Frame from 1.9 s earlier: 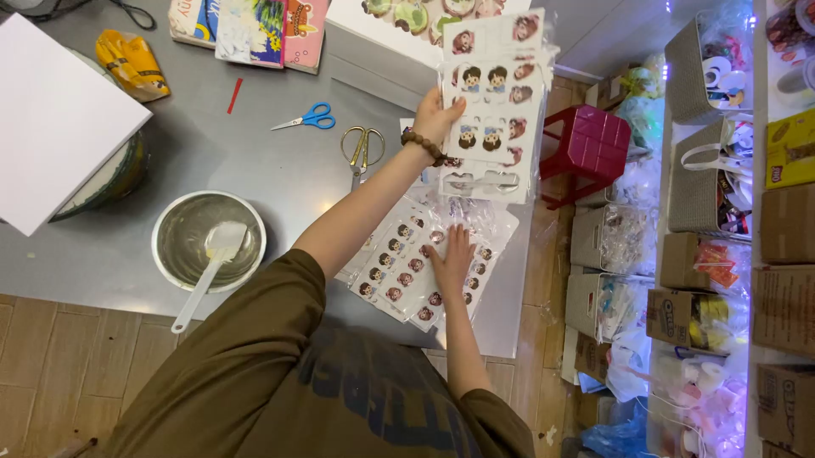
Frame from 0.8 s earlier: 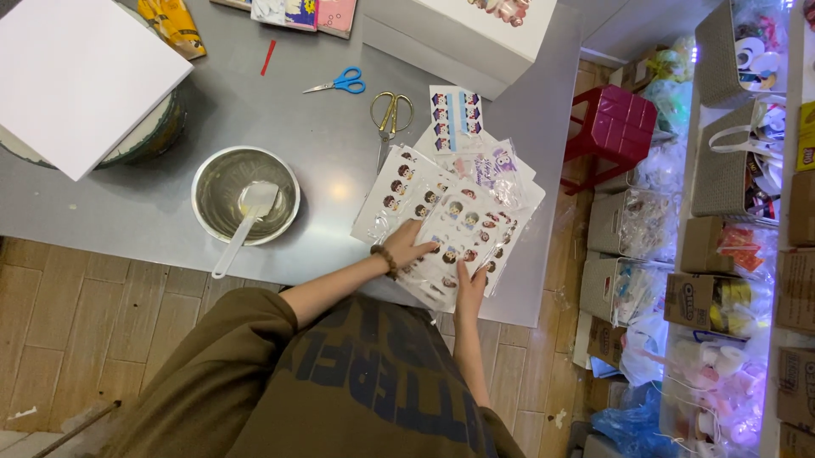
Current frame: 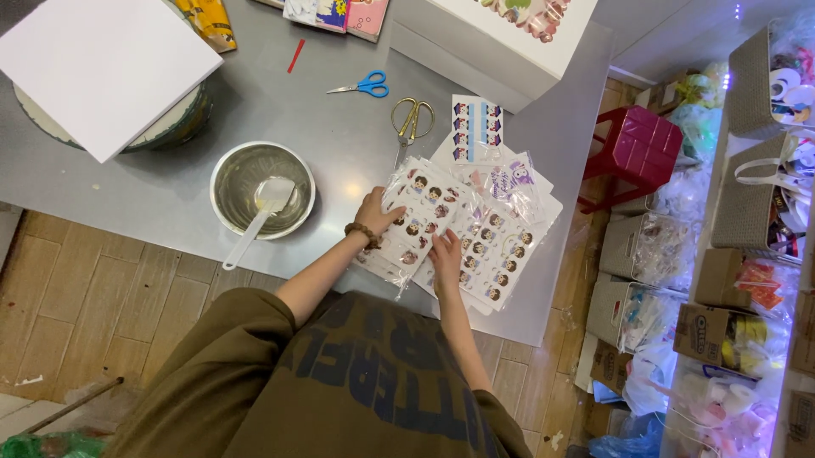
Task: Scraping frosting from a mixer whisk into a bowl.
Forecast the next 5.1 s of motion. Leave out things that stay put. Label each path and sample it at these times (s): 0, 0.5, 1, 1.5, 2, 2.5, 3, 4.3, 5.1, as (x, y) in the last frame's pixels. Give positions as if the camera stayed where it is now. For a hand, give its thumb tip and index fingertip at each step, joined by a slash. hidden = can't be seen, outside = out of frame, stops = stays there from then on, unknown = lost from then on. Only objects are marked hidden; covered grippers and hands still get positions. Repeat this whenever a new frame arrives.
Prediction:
stack of plastic-wrapped cartoon topper sheets: (410, 223) (371, 220) (381, 222) (440, 258) (502, 277) (487, 272) (481, 293) (465, 280) (403, 342)
topper sheet with red-haired girl faces: hidden hidden hidden hidden hidden (436, 213) (490, 247) (461, 261) (461, 271)
left hand: (405, 210)/(386, 193) (356, 203)/(350, 194) (365, 203)/(370, 195) (440, 240)/(434, 231) (399, 210)/(376, 180) (407, 214)/(410, 173) (472, 248)/(465, 222) (484, 242)/(476, 225) (484, 256)/(477, 242)
right hand: (438, 235)/(446, 228) (497, 280)/(536, 284) (457, 271)/(469, 268) (459, 264)/(461, 255) (528, 294)/(524, 287) (509, 282)/(509, 275) (498, 278)/(508, 274) (490, 269)/(498, 255) (499, 299)/(524, 239)

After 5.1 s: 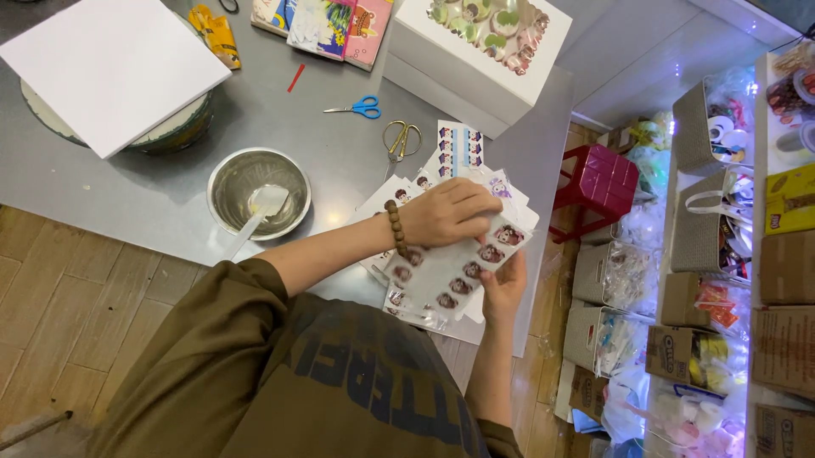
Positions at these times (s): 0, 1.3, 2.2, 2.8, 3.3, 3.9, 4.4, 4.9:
topper sheet with red-haired girl faces: (458, 257) (445, 293) outside outside outside outside outside outside
white spatula: (257, 218) (257, 218) (257, 218) hidden hidden hidden (277, 202) (288, 53)
left hand: (483, 236)/(477, 222) (407, 264)/(398, 268) outside outside outside outside outside outside
right hand: (492, 285)/(513, 235) (510, 327)/(509, 297) (22, 367)/(34, 328) outside outside outside (140, 143)/(160, 112) (106, 43)/(134, 57)

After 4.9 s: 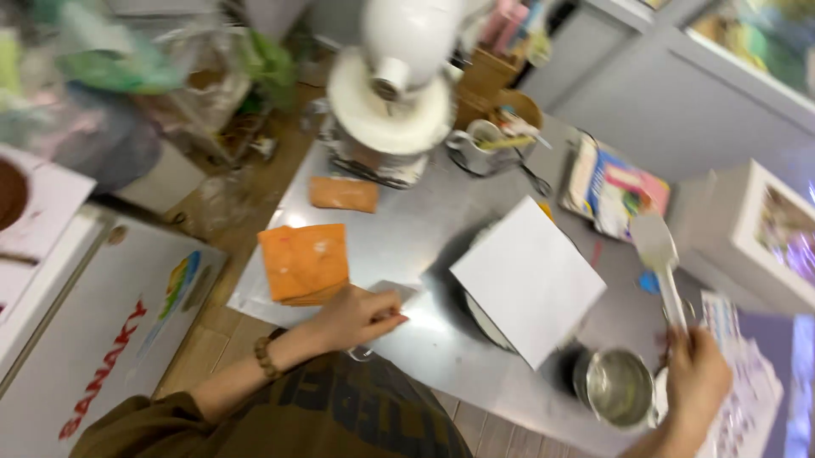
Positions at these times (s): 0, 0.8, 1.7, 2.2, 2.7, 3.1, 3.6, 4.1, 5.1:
topper sheet with red-haired girl faces: (386, 308) (363, 325) (368, 332) (374, 303) (379, 250) (394, 206) (362, 236) (386, 229) (477, 402)
white spatula: (666, 277) (422, 151) (464, 177) hidden hidden hidden hidden hidden hidden
left hand: (402, 318)/(390, 315) (374, 345)/(357, 339) (374, 347)/(357, 342) (373, 321)/(356, 314) (378, 266)/(376, 255) (373, 234)/(367, 226) (365, 233)/(356, 230) (375, 249)/(373, 233) (533, 356)/(539, 348)
right hand: (666, 330)/(663, 330) (444, 166)/(432, 181) (478, 208)/(477, 231) unknown

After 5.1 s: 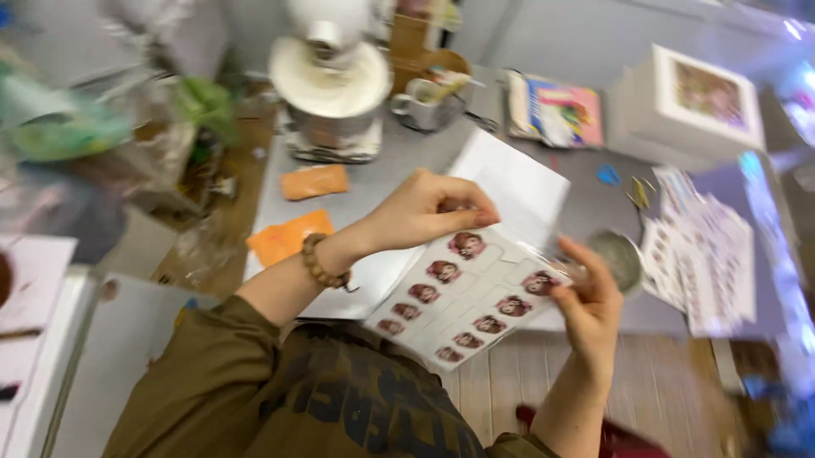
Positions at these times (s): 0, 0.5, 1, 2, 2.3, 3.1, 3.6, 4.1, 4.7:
stack of plastic-wrapped cartoon topper sheets: (704, 282) (704, 282) (704, 282) (704, 282) (704, 282) (705, 254) (735, 263) (745, 274) (787, 300)
topper sheet with red-haired girl faces: (461, 295) (611, 449) (734, 412) (709, 268) (729, 267) (731, 294) (764, 269) (768, 269) (805, 297)
left hand: (488, 225)/(493, 221) (625, 411)/(641, 406) (741, 377)/(765, 354) (697, 254)/(685, 233) (720, 257)/(706, 257) (720, 260)/(702, 229) (761, 252)/(742, 245) (755, 259)/(755, 238) (716, 243)/(715, 217)
right hand: (557, 292)/(565, 246) (683, 457)/(674, 447) (782, 423)/(800, 394) (728, 260)/(720, 256) (747, 267)/(731, 262) (758, 288)/(742, 289) (774, 270)/(745, 263) (752, 277)/(755, 265) (807, 303)/(801, 299)

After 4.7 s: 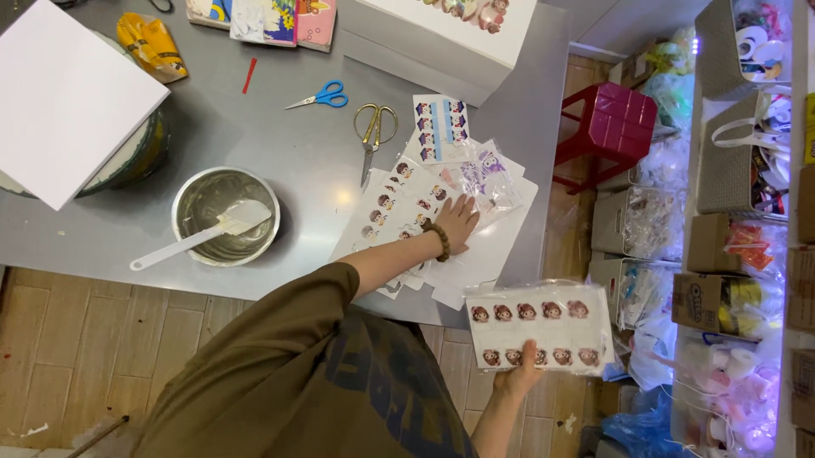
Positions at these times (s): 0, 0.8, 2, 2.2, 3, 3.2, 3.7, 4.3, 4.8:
stack of plastic-wrapped cartoon topper sheets: (537, 327) (523, 333) (498, 248) (472, 237) (474, 314) (540, 326) (588, 394) (586, 370) (586, 354)
topper sheet with red-haired girl faces: (537, 331) (529, 339) (498, 257) (476, 248) (477, 324) hidden hidden hidden hidden
blue-striped graduate topper sheet: (441, 127) (439, 130) (399, 123) (404, 107) hidden hidden hidden hidden hidden
small graduate figure cutout: hidden hidden hidden hidden (426, 121) (426, 121) (426, 121) (426, 121) (437, 109)
left hand: (468, 245)/(477, 212) (414, 118)/(400, 115) (378, 119)/(382, 114) (380, 119)/(385, 109) (446, 305)/(459, 291) (463, 345)/(486, 316) (486, 379)/(509, 347) (480, 266)/(480, 262) (427, 122)/(420, 105)
right hand: (527, 340)/(539, 331) (538, 351)/(523, 322) (505, 267)/(488, 230) (487, 254)/(466, 224) (483, 321)/(478, 296) (528, 318)/(530, 316) (568, 381)/(580, 383) (577, 358)/(593, 354) (574, 349)/(591, 340)

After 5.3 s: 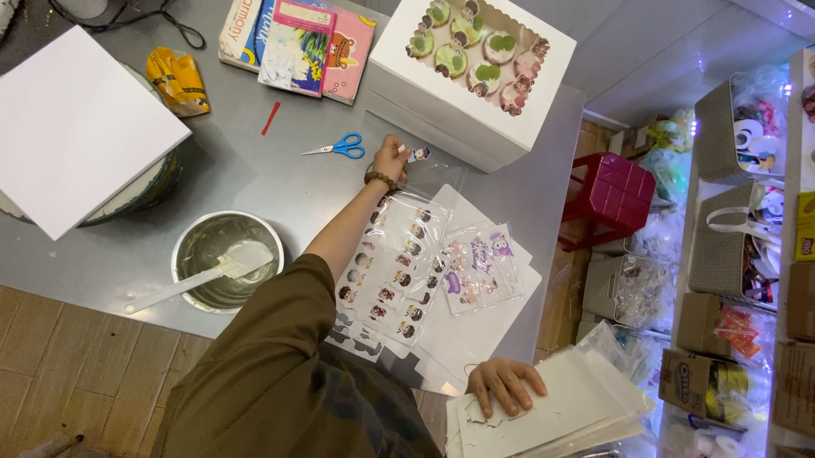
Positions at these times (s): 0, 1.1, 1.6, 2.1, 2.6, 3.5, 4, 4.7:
stack of plastic-wrapped cartoon topper sheets: (548, 410) (478, 303) (398, 257) (399, 274) (465, 279) (518, 292) (517, 295) (515, 303)
topper sheet with red-haired girl faces: hidden hidden (398, 257) (400, 276) (459, 284) (522, 303) (524, 306) (522, 316)
topper sheet with dark-haired boy faces: (395, 265) (395, 265) (394, 270) (394, 275) (394, 280) (520, 258) (528, 263) (522, 271)
partly used cartoon topper sheet: (357, 324) (357, 324) (357, 324) (357, 324) (384, 306) (348, 247) (369, 274) (381, 274)
small graduate figure cutout: (415, 154) hidden hidden hidden hidden hidden hidden (380, 260)
left hand: (412, 150)/(402, 147) (411, 229)/(408, 222) (364, 238)/(359, 223) (391, 245)/(376, 229) (388, 271)/(388, 261) (313, 240)/(311, 222) (373, 269)/(366, 212) (383, 248)/(380, 244)
right hand: (531, 402)/(544, 392) (490, 306)/(484, 290) (402, 266)/(428, 262) (425, 260)/(429, 253) (499, 285)/(490, 269) (542, 318)/(534, 289) (532, 315)/(522, 286) (532, 328)/(526, 303)

